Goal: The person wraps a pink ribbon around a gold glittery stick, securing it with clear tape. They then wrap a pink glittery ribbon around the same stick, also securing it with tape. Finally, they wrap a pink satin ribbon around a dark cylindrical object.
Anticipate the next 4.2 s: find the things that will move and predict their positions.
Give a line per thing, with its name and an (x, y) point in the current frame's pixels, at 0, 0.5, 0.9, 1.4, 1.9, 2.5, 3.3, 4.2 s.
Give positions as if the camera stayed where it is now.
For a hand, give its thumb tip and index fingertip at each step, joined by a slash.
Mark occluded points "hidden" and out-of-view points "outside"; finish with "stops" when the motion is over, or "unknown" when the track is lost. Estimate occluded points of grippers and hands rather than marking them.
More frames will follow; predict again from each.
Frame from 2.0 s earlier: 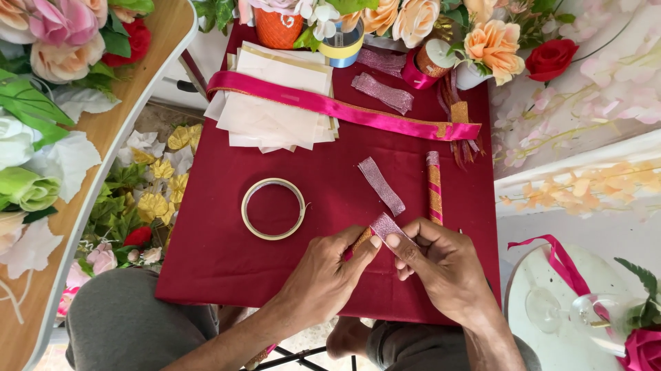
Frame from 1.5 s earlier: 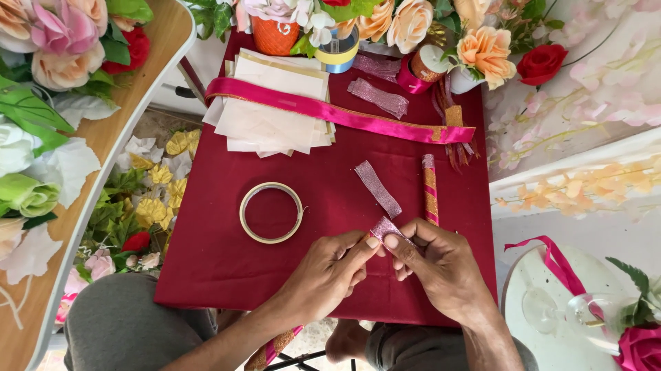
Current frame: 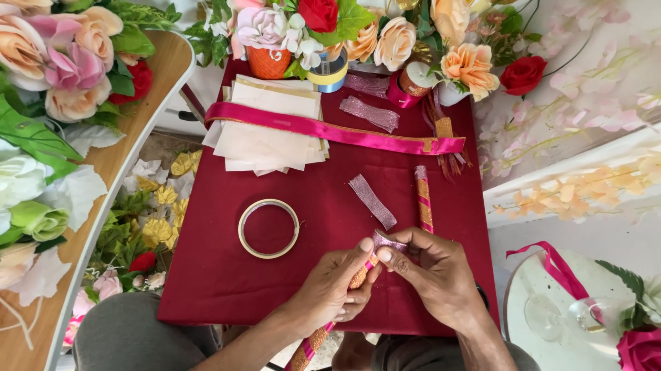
left hand: (370, 240)/(369, 282) (366, 226)/(365, 271) (368, 227)/(367, 273) (369, 228)/(365, 273) (366, 230)/(362, 273) (380, 237)/(386, 281) (370, 224)/(369, 270) (374, 231)/(375, 283)
right hand: (380, 255)/(376, 247) (387, 240)/(389, 258) (386, 244)/(387, 258) (388, 244)/(390, 259) (386, 245)/(386, 256) (391, 245)/(382, 247) (391, 240)/(391, 251) (392, 247)/(382, 230)

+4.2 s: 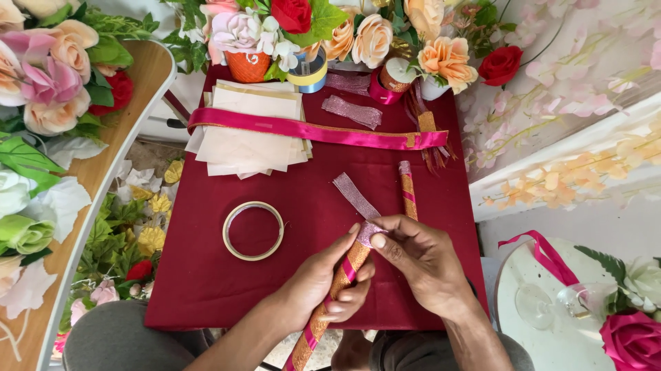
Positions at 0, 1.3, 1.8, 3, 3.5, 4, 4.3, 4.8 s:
gold glitter stick with pink spiral: (325, 310) (328, 312) (332, 319) (325, 336) (331, 338) (332, 339) (329, 332) (330, 331)
pink glitter ribbon strip: (369, 234) (368, 233) (378, 236) (374, 260) (377, 263) (374, 254) (370, 249) (371, 247)
left hand: (356, 227)/(359, 279) (355, 224)/(352, 272) (368, 244)/(378, 280) (367, 254)/(359, 297) (370, 262)/(362, 302) (368, 263)/(364, 304) (367, 256)/(349, 292) (368, 255)/(350, 290)
right hand: (374, 243)/(364, 226) (374, 242)/(368, 221) (373, 246)/(369, 242) outside outside (404, 289)/(400, 284) (384, 265)/(380, 266) (384, 262)/(380, 259)

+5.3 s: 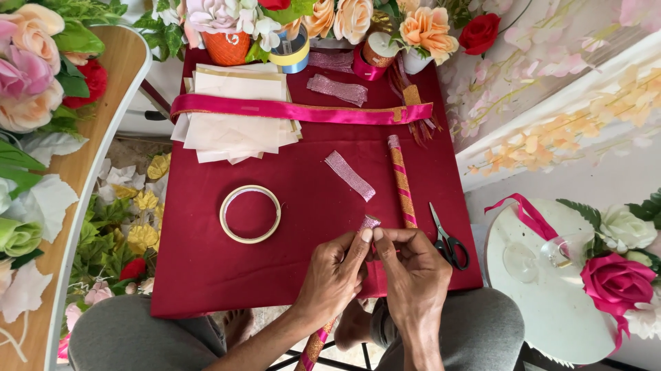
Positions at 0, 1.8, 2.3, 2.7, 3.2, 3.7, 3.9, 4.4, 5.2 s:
gold glitter stick with pink spiral: (336, 306) (324, 293) (294, 253) stops
pink glitter ribbon strip: (370, 224) hidden (268, 337) (263, 338) (265, 335) (263, 337) (263, 337) (263, 337) hidden
pink glitter ribbon strip: (350, 176) (350, 176) (350, 176) (350, 176) (350, 176) (347, 176) (348, 177) (344, 177) (359, 218)
left hand: (367, 232)/(361, 266) (357, 224)/(382, 268) (305, 179)/(318, 211) (304, 180)/(321, 209) (296, 177)/(322, 195) (297, 176)/(323, 196) (299, 179)/(324, 198) (301, 181)/(325, 199) (329, 203)/(328, 234)
right hand: (379, 235)/(377, 232) (364, 222)/(358, 238) unknown

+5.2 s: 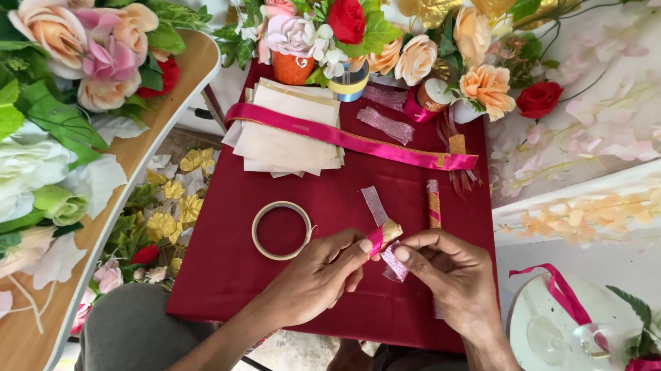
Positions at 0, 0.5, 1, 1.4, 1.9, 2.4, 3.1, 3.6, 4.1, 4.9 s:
gold glitter stick with pink spiral: (320, 288) (319, 291) (316, 291) (306, 292) (295, 294) (275, 298) (283, 285) (285, 305) (278, 302) (273, 297)
pink glitter ribbon strip: hidden hidden hidden hidden (201, 335) (181, 323) (195, 325) (205, 326) (181, 305) (177, 301)
pink glitter ribbon strip: (396, 262) (393, 259) (388, 260) (381, 260) (380, 273) (375, 279) (374, 288) (384, 299) (383, 304) (372, 298)
left hand: (370, 242)/(361, 273) (371, 247)/(352, 279) (368, 251)/(389, 254) (385, 271)/(347, 287) (379, 272)/(348, 290) (369, 284)/(330, 307) (353, 283)/(337, 303) (370, 302)/(363, 318) (373, 306)/(328, 318) (371, 302)/(328, 307)
right hand: (398, 255)/(399, 246) (396, 250)/(403, 249) (395, 253)/(405, 245) (392, 259)/(390, 235) (389, 269)/(384, 243) outside outside outside (414, 323)/(407, 308) (372, 300)/(373, 297)

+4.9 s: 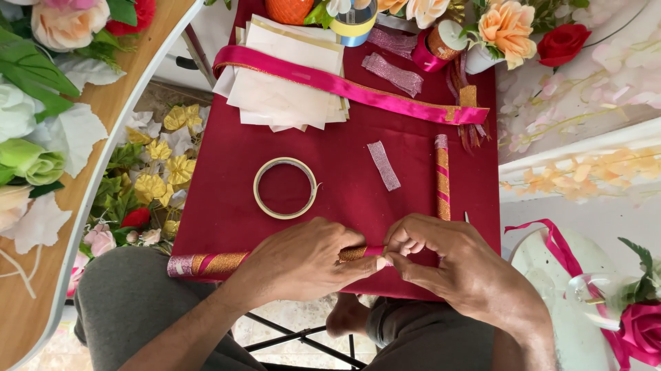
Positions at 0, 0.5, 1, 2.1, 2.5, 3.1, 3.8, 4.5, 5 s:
gold glitter stick with pink spiral: (281, 260) (280, 265) (284, 267) (329, 265) (334, 265) (339, 273) (345, 280) (346, 270) (337, 276)
pink glitter ribbon strip: (181, 266) (173, 274) (182, 279) (264, 328) (276, 332) (289, 339) (290, 335) (291, 331) hidden
pink glitter ribbon strip: (387, 259) (391, 256) (394, 257) (401, 210) (396, 207) (395, 207) (399, 213) (406, 213) (397, 210)
left hand: (384, 263)/(338, 268) (379, 263)/(345, 264) (385, 264)/(360, 261) (389, 203)/(369, 240) (382, 192)/(377, 238) (383, 190)/(378, 240) (389, 198)/(378, 256) (401, 215)/(388, 255) (380, 205)/(376, 242)
right hand: (386, 261)/(387, 258) (389, 248)/(380, 250) (389, 250)/(382, 252) (402, 228)/(394, 215) (401, 215)/(398, 229) (402, 214)/(401, 230) (405, 223)/(395, 194) (403, 223)/(397, 211) (408, 216)/(406, 226)

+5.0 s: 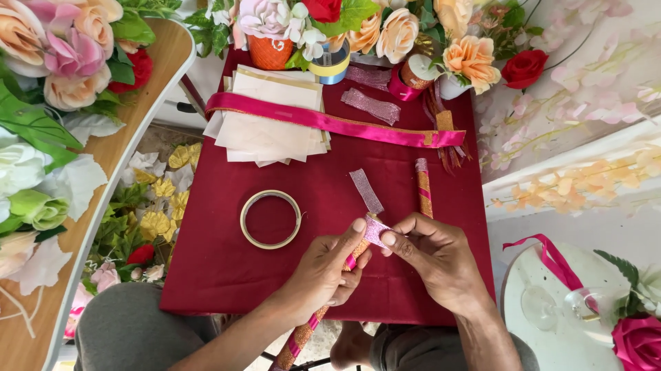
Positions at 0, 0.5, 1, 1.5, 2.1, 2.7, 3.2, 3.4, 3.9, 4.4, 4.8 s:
left hand: (362, 229)/(361, 265) (363, 223)/(360, 272) (367, 226)/(366, 285) (378, 239)/(366, 280) (369, 229)/(360, 272) (365, 228)/(358, 276) (374, 233)/(376, 277) (377, 237)/(373, 279) (372, 244)/(369, 278) (361, 225)/(359, 267) (365, 223)/(358, 270)
right hand: (385, 238)/(385, 248) (384, 240)/(381, 247) (386, 250)/(373, 228) (383, 243)/(377, 230) (387, 238)/(386, 246) (385, 242)/(384, 249) (386, 245)/(376, 228) (385, 242)/(375, 231) (379, 244)/(374, 232) (383, 240)/(380, 250) (382, 242)/(379, 251)

